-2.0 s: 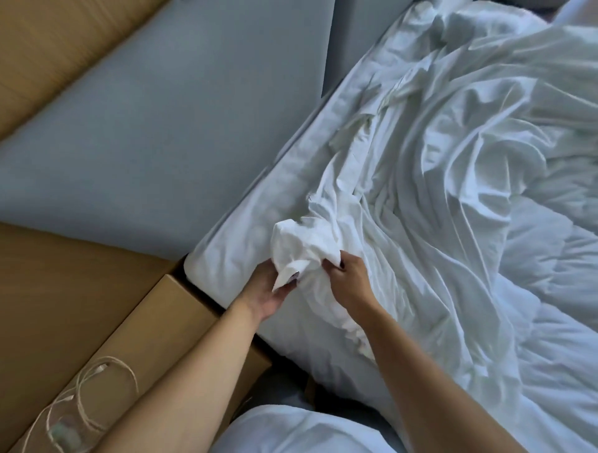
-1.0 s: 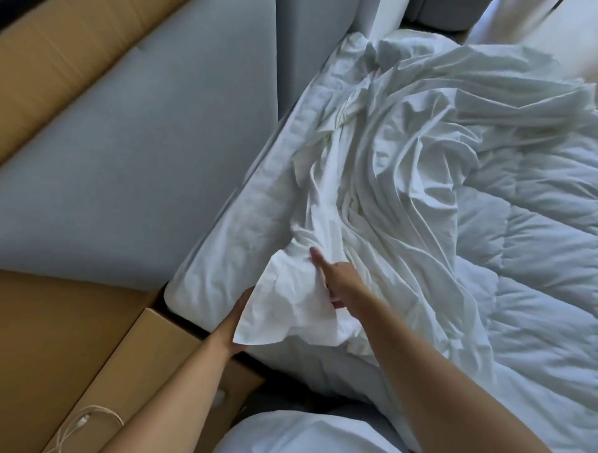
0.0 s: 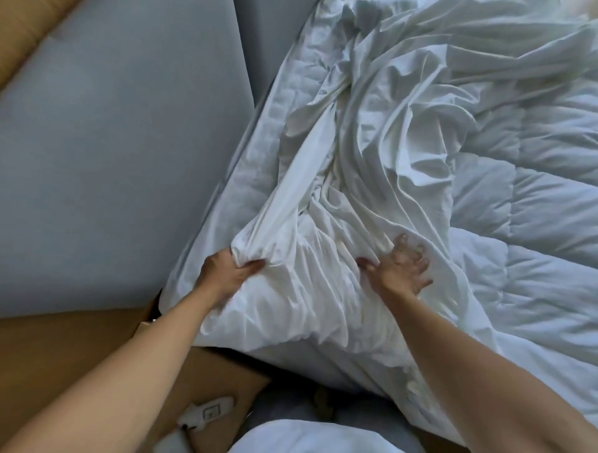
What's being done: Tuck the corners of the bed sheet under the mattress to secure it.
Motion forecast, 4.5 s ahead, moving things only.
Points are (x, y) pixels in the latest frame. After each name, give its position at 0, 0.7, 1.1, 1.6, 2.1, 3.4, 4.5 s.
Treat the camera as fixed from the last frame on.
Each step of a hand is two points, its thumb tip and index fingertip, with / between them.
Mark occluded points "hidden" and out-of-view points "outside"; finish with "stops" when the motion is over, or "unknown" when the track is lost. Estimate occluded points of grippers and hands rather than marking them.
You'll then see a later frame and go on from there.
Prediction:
white bed sheet (duvet cover): (374, 177) (365, 180) (372, 181) (385, 174) (395, 181) (407, 176) (434, 246)
left hand: (269, 259)/(247, 256) (297, 214)/(264, 200) (337, 193)/(322, 199) (391, 175)/(385, 180) (394, 177)/(387, 173) (423, 183)/(415, 190) (410, 321)/(394, 278)
right hand: (360, 257)/(407, 237) (390, 193)/(417, 169) (398, 173)/(404, 183) (427, 207)/(431, 208) (436, 186)/(437, 193) (426, 204)/(417, 205) (510, 386)/(508, 387)

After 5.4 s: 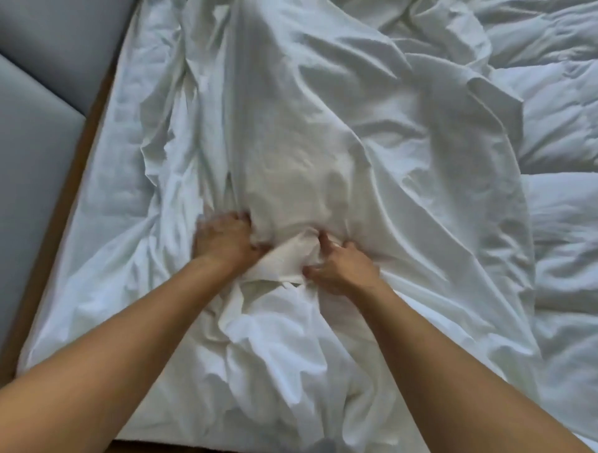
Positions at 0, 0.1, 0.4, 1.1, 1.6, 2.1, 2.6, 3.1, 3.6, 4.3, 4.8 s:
white bed sheet (duvet cover): (308, 196) (302, 191) (301, 153) (283, 129) (292, 142) (292, 155) (300, 177) (319, 204) (306, 223) (328, 311) (365, 344)
left hand: (271, 238)/(245, 220) (274, 227)/(261, 224) (283, 153)/(276, 163) (241, 129)/(235, 132) (204, 100)/(194, 118) (256, 132)/(235, 122) (286, 184)/(268, 163) (305, 180)/(299, 187) (348, 295)/(345, 300) (401, 432)/(404, 423) (414, 436)/(401, 423)
right hand: (305, 268)/(319, 234) (307, 231)/(315, 224) (285, 157)/(295, 149) (262, 160)/(284, 170) (266, 172)/(280, 183) (341, 158)/(356, 156) (398, 159)/(398, 164) (401, 221)/(405, 226) (409, 388)/(468, 357) (400, 426)/(407, 424) (437, 432)/(438, 419)

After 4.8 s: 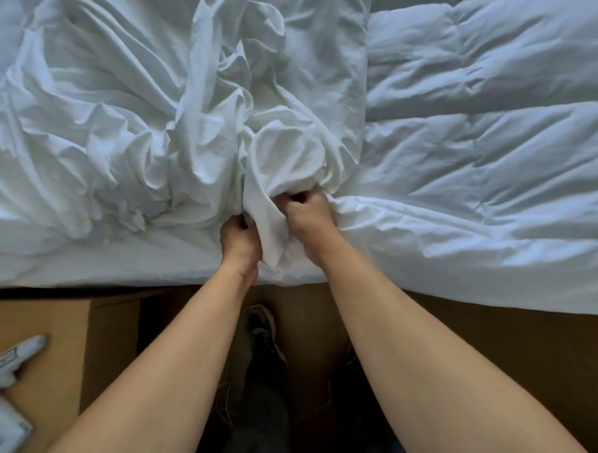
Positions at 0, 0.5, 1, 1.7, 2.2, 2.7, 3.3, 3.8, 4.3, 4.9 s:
white bed sheet (duvet cover): (196, 117) (184, 104) (170, 104) (195, 103) (245, 103) (264, 122) (257, 125) (217, 116) (200, 116) (186, 124)
left hand: (263, 211)/(262, 214) (229, 181)/(231, 198) (203, 126)/(210, 132) (226, 165)/(235, 188) (322, 174)/(316, 175) (335, 216)/(336, 226) (295, 239)/(291, 242) (317, 251)/(320, 250) (236, 212)/(239, 207) (180, 215)/(183, 219)
right hand: (271, 192)/(276, 188) (276, 177)/(273, 191) (335, 192)/(335, 214) (422, 216)/(422, 227) (443, 210)/(435, 219) (572, 210)/(574, 218) (361, 234)/(369, 230) (268, 226)/(274, 194) (327, 170)/(336, 166) (318, 194)/(346, 182)

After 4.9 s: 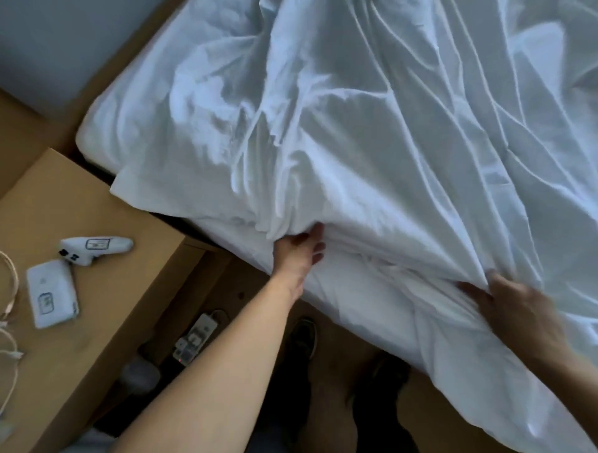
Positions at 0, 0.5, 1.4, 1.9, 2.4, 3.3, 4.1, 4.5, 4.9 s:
white bed sheet (duvet cover): (383, 159) (392, 151) (366, 139) (366, 147) (372, 144) (424, 177) (468, 161) (564, 177) outside
left hand: (323, 226)/(320, 229) (371, 249)/(367, 254) (281, 193)/(298, 201) (266, 184)/(272, 191) (248, 129)/(241, 158) (300, 146)/(289, 152) outside/(595, 280) outside/(588, 306) outside
right hand: (461, 289)/(490, 295) (381, 230)/(396, 221) (385, 209)/(389, 211) (366, 207)/(373, 213) (375, 290)/(385, 237) outside (562, 342)/(561, 331) outside outside

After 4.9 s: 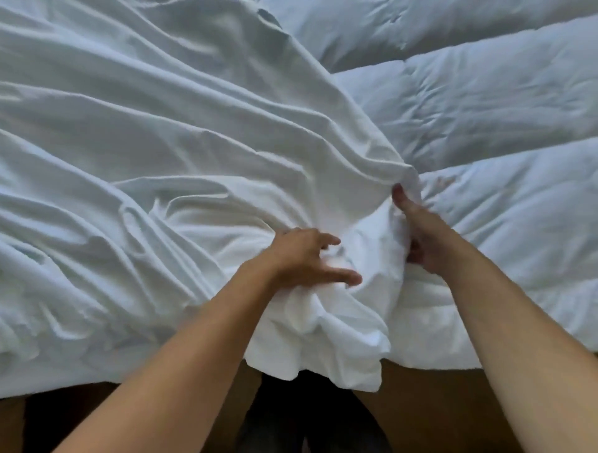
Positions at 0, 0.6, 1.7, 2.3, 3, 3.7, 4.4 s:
white bed sheet (duvet cover): (196, 177) (239, 174) (196, 212) (217, 193) (220, 165) (232, 175) (232, 196)
white quilted duvet: (495, 149) (495, 149) (495, 149) (495, 149) (495, 149) (512, 207) (509, 214)
left hand: (357, 274)/(338, 241) (389, 220)/(397, 234) (293, 221)/(301, 233) (297, 253)/(309, 229) (297, 240)/(294, 218) (308, 229)/(311, 219) (308, 225)/(306, 214)
right hand: (392, 185)/(383, 214) (398, 270)/(359, 271) (377, 296)/(369, 292) (382, 276)/(385, 279) (433, 268)/(420, 267) (335, 275)/(329, 256) (346, 288)/(339, 300)

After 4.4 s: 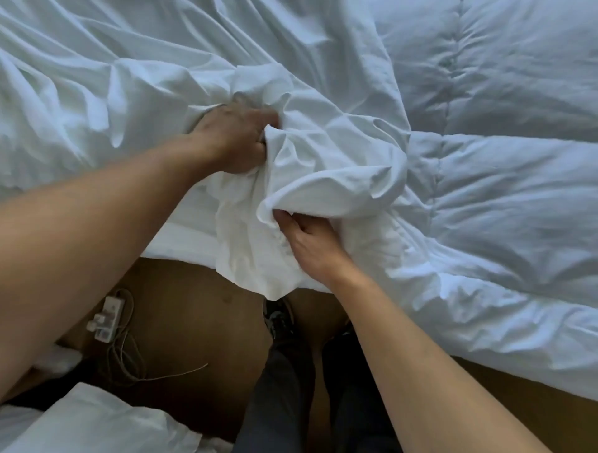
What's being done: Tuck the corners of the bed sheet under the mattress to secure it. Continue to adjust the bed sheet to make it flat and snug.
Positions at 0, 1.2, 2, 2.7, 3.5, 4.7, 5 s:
white bed sheet (duvet cover): (215, 93) (193, 57) (211, 100) hidden hidden hidden hidden
white quilted duvet: (495, 196) (591, 64) stops
left hand: (271, 139)/(276, 129) (373, 194)/(346, 176) (385, 208)/(369, 184) outside unknown
right hand: (274, 202)/(264, 212) (360, 238)/(371, 223) (449, 138)/(444, 156) outside unknown

